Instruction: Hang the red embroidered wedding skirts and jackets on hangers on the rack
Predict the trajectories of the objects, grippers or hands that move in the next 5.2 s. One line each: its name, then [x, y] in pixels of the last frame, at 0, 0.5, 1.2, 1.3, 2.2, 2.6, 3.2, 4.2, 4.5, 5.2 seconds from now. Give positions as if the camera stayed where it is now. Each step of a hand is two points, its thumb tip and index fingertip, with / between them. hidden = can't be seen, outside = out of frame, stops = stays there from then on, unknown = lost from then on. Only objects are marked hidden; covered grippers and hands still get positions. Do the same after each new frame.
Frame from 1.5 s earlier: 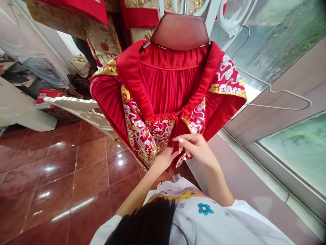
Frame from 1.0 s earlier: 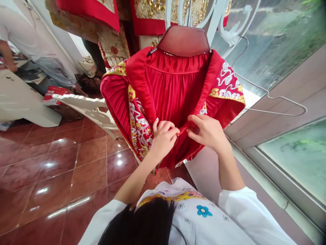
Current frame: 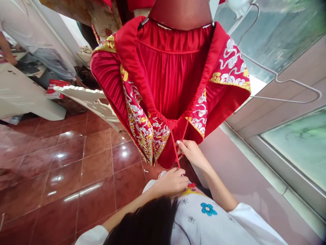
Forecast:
red embroidered pleated skirt: [168, 92] [168, 91] [163, 90] [163, 90] [164, 90] [168, 91] [171, 95] [172, 104] [171, 108] [182, 112]
left hand: [187, 184]/[183, 184] [172, 147]/[179, 142] [184, 144]/[174, 145] [184, 145]/[175, 145] [142, 143]/[144, 142] [169, 137]/[177, 134] [116, 113]/[116, 122] [157, 85]/[152, 82] [134, 33]/[126, 40] [155, 65]/[142, 73]
right hand: [176, 142]/[178, 153] [176, 149]/[176, 160] [194, 144]/[191, 141] [195, 144]/[193, 140] [203, 141]/[198, 138] [185, 135]/[179, 134] [218, 106]/[216, 105] [187, 84]/[185, 82] [189, 79]/[185, 78] [192, 87]/[191, 89]

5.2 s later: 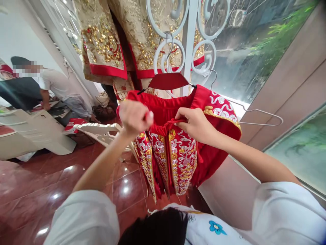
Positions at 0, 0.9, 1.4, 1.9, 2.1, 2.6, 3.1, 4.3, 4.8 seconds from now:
red embroidered pleated skirt: [176, 140] [166, 137] [160, 140] [173, 138] [172, 142] [168, 139] [174, 137] [172, 134] [172, 133]
left hand: [153, 110]/[145, 114] [169, 130]/[165, 133] [165, 128]/[164, 134] [123, 107]/[124, 111] [135, 113]/[135, 117] [144, 121]/[150, 120] [147, 104]/[129, 115] [172, 95]/[171, 102] [171, 101]/[173, 104]
right hand: [180, 122]/[178, 123] [181, 124]/[181, 125] [188, 125]/[189, 132] [220, 97]/[219, 101] [213, 104]/[213, 109] [184, 105]/[180, 108] [193, 102]/[201, 109] [172, 97]/[170, 103] [171, 96]/[172, 101]

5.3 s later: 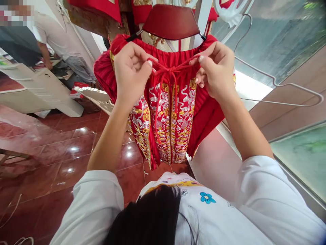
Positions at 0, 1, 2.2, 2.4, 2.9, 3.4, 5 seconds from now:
left hand: [147, 67]/[145, 65] [145, 33]/[148, 55] [173, 76]/[173, 79] [176, 80]/[174, 82] [170, 80]/[172, 71] [156, 88]/[159, 84] [125, 42]/[126, 45]
right hand: [198, 62]/[206, 61] [213, 41]/[207, 57] [178, 96]/[179, 101] [182, 103]/[183, 108] [193, 104]/[193, 102] [210, 72]/[205, 76] [220, 58]/[216, 56]

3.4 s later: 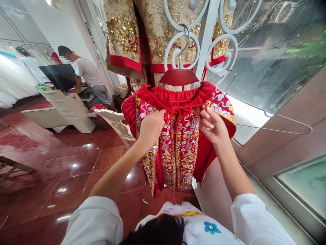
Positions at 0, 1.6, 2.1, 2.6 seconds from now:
red embroidered pleated skirt: [176, 133] [170, 135] [172, 134] [179, 116]
left hand: [163, 118]/[166, 114] [144, 88]/[144, 89] unknown
right hand: [206, 109]/[203, 111] [214, 98]/[211, 95] [229, 92]/[221, 103] [227, 177]/[231, 169]

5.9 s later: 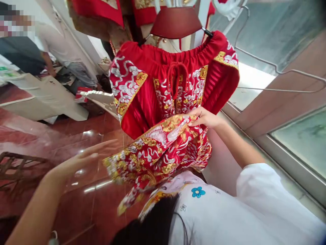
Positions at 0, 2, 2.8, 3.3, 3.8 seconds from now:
red embroidered pleated skirt: [176, 85] [176, 85] [176, 85] [204, 100] [195, 108]
red and gold embroidered jacket: [163, 153] [121, 143] [140, 107] [153, 107] [140, 112]
brown wooden hanger: [176, 22] [176, 22] [176, 22] [187, 17] [180, 22]
left hand: [108, 158]/[120, 140] [72, 122]/[83, 117] [144, 34]/[141, 44] [148, 76]/[144, 66] [122, 63]/[135, 60]
right hand: [187, 126]/[184, 125] [93, 101]/[99, 109] [147, 23]/[159, 48] [224, 6]/[217, 21] [208, 32]/[217, 46]

